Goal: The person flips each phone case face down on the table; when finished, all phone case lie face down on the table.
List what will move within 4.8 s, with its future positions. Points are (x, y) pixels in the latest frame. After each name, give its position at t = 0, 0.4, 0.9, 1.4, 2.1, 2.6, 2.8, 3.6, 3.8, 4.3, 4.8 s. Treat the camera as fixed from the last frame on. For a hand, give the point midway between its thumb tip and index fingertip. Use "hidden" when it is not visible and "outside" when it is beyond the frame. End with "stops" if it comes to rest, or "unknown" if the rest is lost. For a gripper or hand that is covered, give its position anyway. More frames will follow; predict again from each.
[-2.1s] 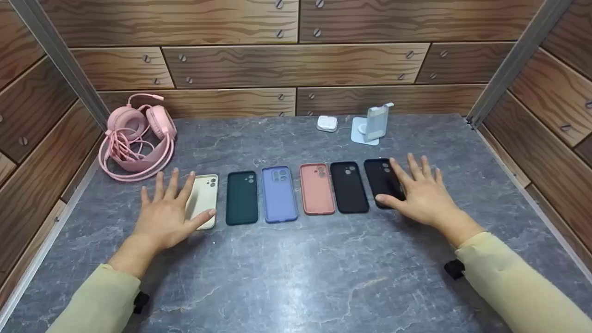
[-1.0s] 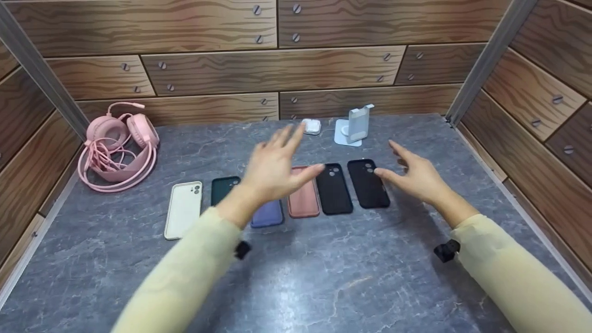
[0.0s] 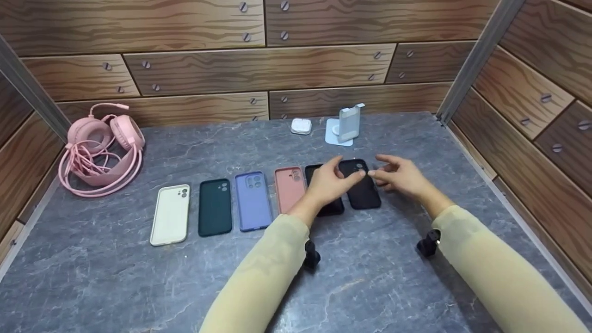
left hand: (358, 167) (356, 179) (357, 182) (354, 183) (353, 182) (353, 180) (354, 179) (362, 174) (367, 174) (372, 180) (373, 182)
right hand: (378, 169) (374, 175) (373, 179) (373, 179) (373, 180) (374, 179) (374, 179) (374, 178) (374, 174) stops

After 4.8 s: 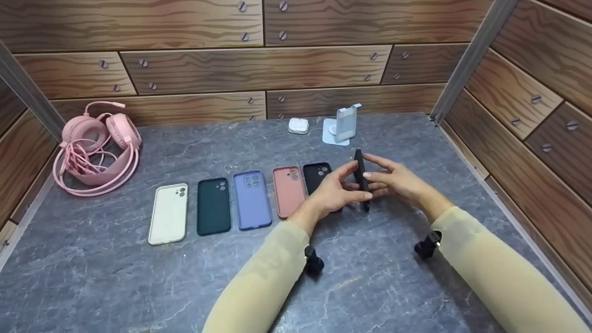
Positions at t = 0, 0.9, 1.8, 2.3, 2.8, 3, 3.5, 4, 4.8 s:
left hand: (370, 181) (373, 184) (372, 177) (357, 170) (358, 174) (359, 178) (361, 184) stops
right hand: (371, 169) (372, 170) (377, 166) (382, 162) (384, 170) (384, 172) (381, 177) (379, 179) (380, 182)

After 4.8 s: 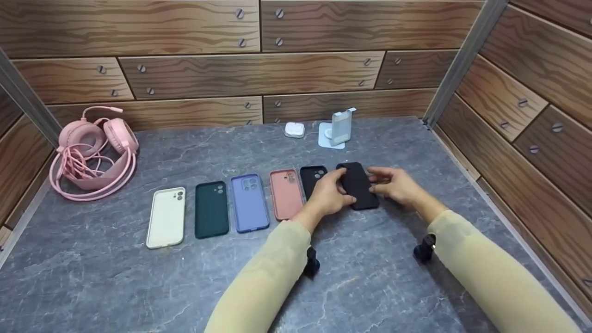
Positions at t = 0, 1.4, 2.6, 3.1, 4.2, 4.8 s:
left hand: (357, 187) (315, 181) (317, 188) (315, 187) (316, 181) (317, 182)
right hand: (375, 184) (338, 184) (334, 191) stops

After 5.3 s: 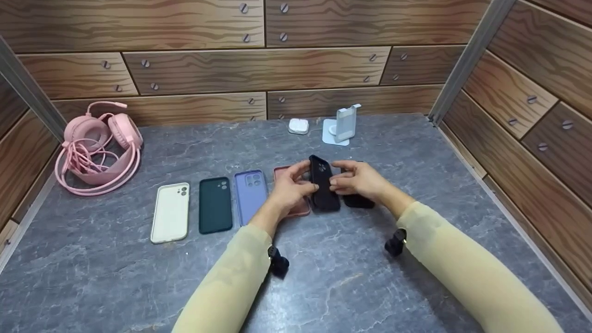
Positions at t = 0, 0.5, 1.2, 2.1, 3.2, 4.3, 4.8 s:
black phone case: (324, 183) (327, 181) (331, 181) (333, 180) (337, 180) (333, 172) (328, 175)
left hand: (322, 178) (329, 175) (338, 179) (340, 180) (345, 182) (331, 173) (324, 173)
right hand: (339, 177) (339, 174) (341, 172) (340, 172) (346, 172) stops

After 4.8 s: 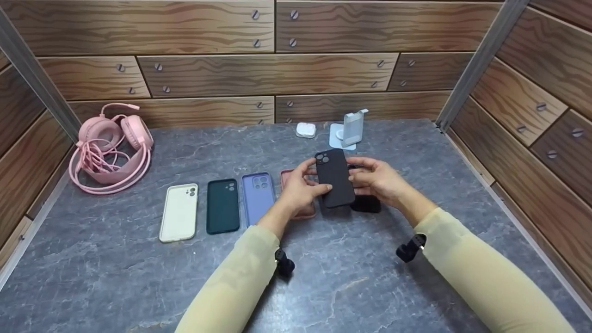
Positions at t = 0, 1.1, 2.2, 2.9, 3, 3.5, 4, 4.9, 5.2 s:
left hand: (331, 177) (329, 181) (329, 185) (330, 182) (327, 179) (299, 175) (294, 184) (297, 192) (296, 192)
right hand: (355, 173) (352, 183) (350, 186) (352, 186) (352, 184) (332, 182) (318, 187) (313, 193) (314, 194)

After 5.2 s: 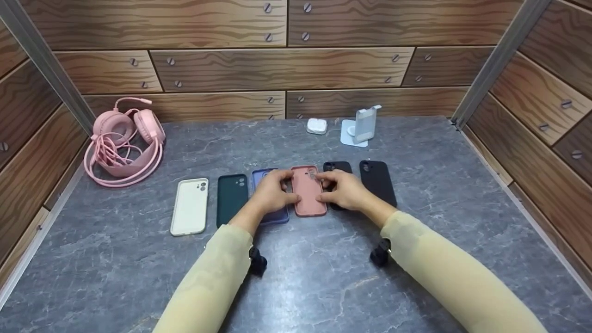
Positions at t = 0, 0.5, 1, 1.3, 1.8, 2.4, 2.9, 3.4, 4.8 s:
pink phone case: (309, 191) (309, 191) (308, 188) (309, 187) (310, 187) (311, 186) (313, 184) (316, 183) (321, 180)
left hand: (306, 189) (303, 188) (304, 184) (305, 183) (307, 182) (309, 179) (317, 179) (324, 181) (327, 179)
right hand: (324, 191) (324, 191) (323, 192) (323, 192) (322, 190) (323, 186) (327, 174) (327, 173) (330, 170)

